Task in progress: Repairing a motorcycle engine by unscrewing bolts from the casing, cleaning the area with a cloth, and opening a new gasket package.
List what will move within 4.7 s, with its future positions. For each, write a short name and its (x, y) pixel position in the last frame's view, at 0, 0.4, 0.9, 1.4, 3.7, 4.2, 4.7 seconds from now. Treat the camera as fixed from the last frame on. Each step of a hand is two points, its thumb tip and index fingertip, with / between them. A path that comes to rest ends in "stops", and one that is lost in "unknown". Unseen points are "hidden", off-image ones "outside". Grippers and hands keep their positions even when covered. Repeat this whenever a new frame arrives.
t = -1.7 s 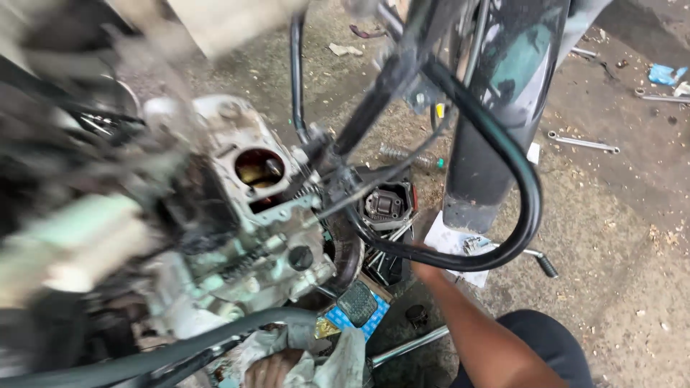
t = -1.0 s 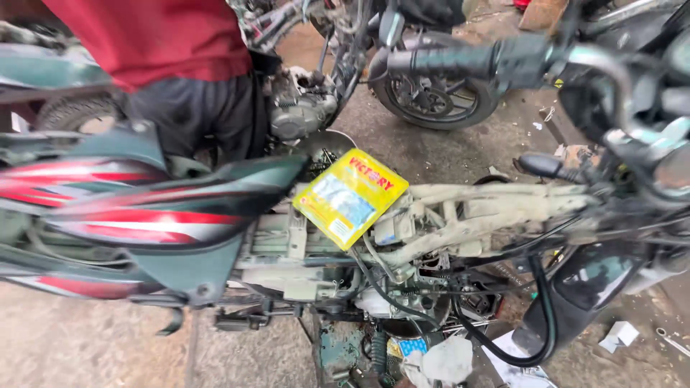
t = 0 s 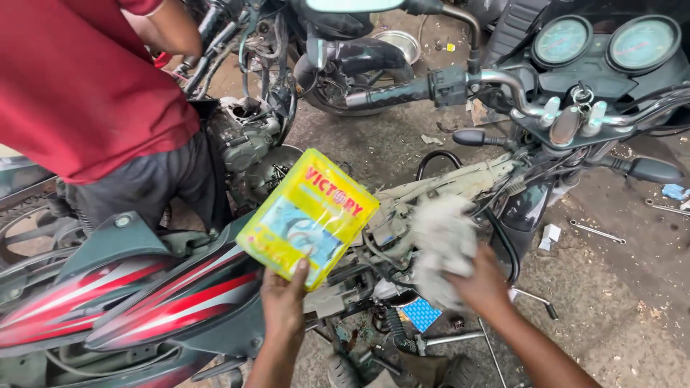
yellow Victory gasket package: (307, 219) (299, 248) (367, 281) (423, 369) hidden (409, 362) (429, 367)
dirty white cloth: (442, 246) (380, 237) (414, 249) (414, 249) hidden hidden hidden
left hand: (307, 262)/(296, 251) (288, 296)/(280, 282) (341, 321)/(337, 293) (460, 333)/(457, 319) unknown
right hand: (440, 275)/(464, 244) (381, 262)/(383, 211) (443, 277)/(427, 266) (494, 353)/(484, 339) (460, 284)/(459, 281) (468, 346)/(462, 340) (487, 350)/(485, 347)

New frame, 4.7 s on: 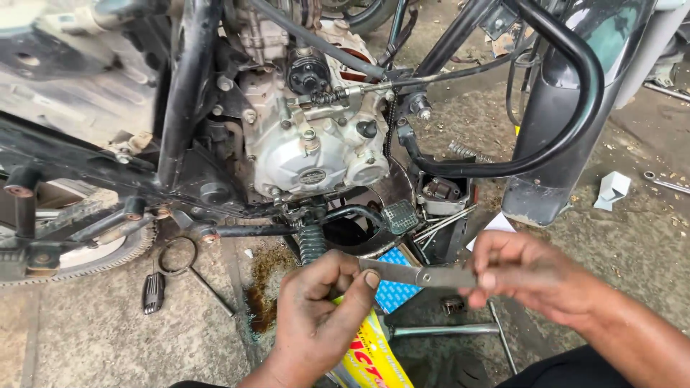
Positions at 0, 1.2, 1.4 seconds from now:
yellow Victory gasket package: (367, 354) (399, 344) (375, 342)
folding metal blade: (418, 276) (426, 265) (420, 247)
left hand: (375, 281)/(368, 291) (377, 283)/(372, 276) (367, 281)/(371, 285)
right hand: (481, 277)/(476, 274) (411, 306)/(419, 297) (420, 277)/(424, 271)

